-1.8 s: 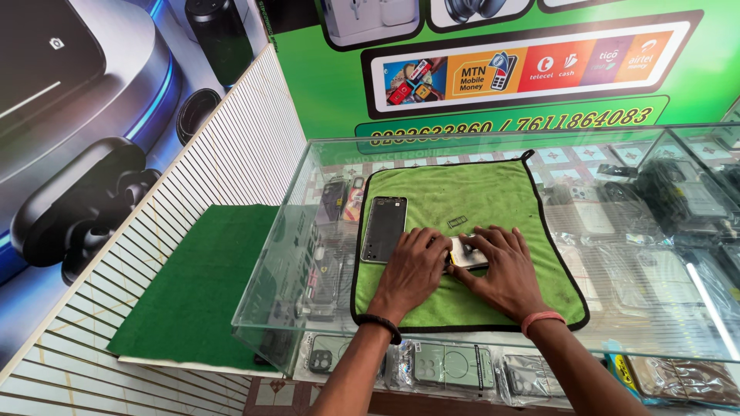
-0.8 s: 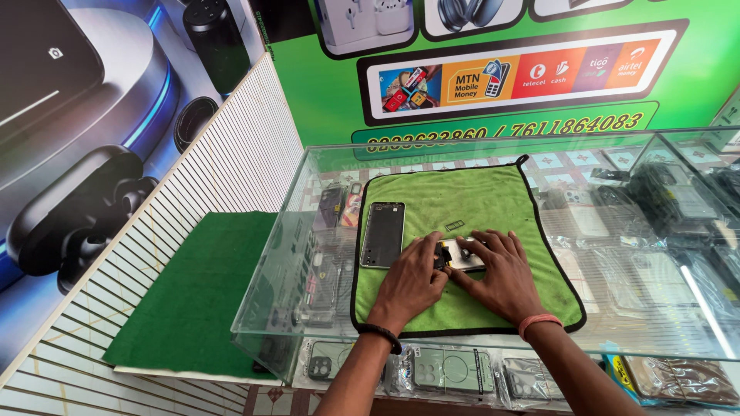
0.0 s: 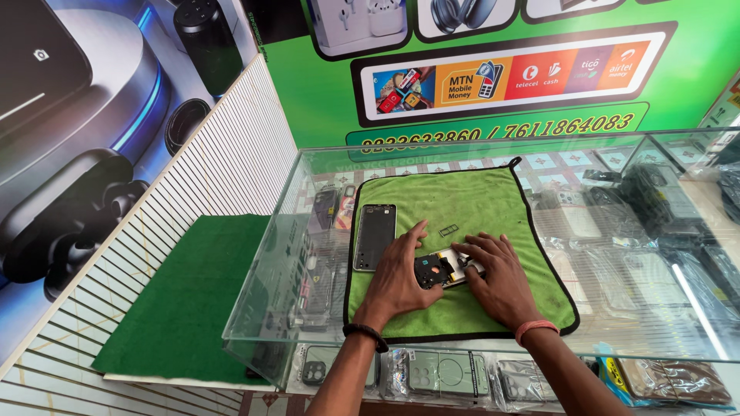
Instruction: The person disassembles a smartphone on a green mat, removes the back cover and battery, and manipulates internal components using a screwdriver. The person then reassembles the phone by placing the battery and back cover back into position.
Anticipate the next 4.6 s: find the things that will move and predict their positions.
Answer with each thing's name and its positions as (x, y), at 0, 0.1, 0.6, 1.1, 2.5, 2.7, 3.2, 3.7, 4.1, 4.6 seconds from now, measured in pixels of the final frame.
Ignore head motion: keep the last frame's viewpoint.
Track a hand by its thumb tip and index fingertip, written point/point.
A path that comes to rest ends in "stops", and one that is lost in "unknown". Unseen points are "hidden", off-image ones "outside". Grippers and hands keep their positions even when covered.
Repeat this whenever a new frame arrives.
opened smartphone with exposed battery: (453, 266) (454, 265) (461, 262) (458, 262) (469, 259) stops
small dark screwdriver: (466, 260) (467, 259) (500, 250) (493, 251) (417, 245) (417, 240) stops
left hand: (437, 285)/(425, 219) (446, 291)/(428, 220) (438, 292)/(413, 255) stops
right hand: (468, 268)/(455, 243) (467, 266)/(456, 243) (490, 242)/(488, 214) (478, 253)/(501, 254) (403, 254)/(403, 224) (405, 249)/(405, 221) (408, 246)/(406, 220) (411, 249)/(404, 218) stops

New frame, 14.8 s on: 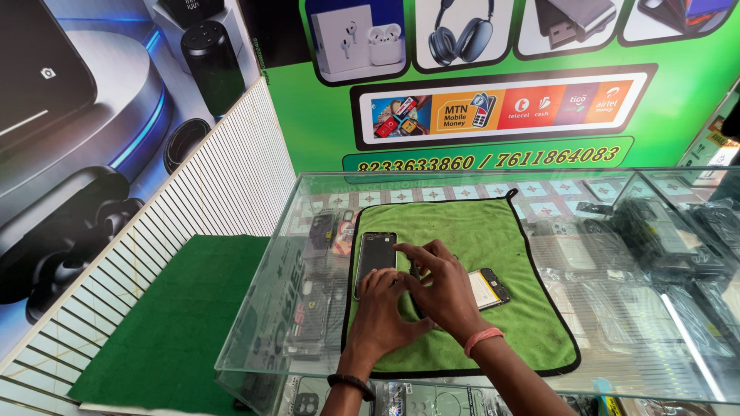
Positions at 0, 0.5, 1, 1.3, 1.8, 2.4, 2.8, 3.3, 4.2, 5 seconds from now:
left hand: (429, 323)/(412, 282) (429, 322)/(414, 281) (432, 323)/(416, 282) (432, 322)/(417, 281) (440, 322)/(417, 283) stops
right hand: (404, 278)/(396, 245) (406, 276)/(399, 243) (410, 277)/(400, 242) (412, 275)/(399, 242) (413, 275)/(401, 238) (418, 270)/(402, 236) (421, 273)/(409, 237) (422, 273)/(410, 237) (415, 275)/(406, 241) (418, 273)/(400, 241)

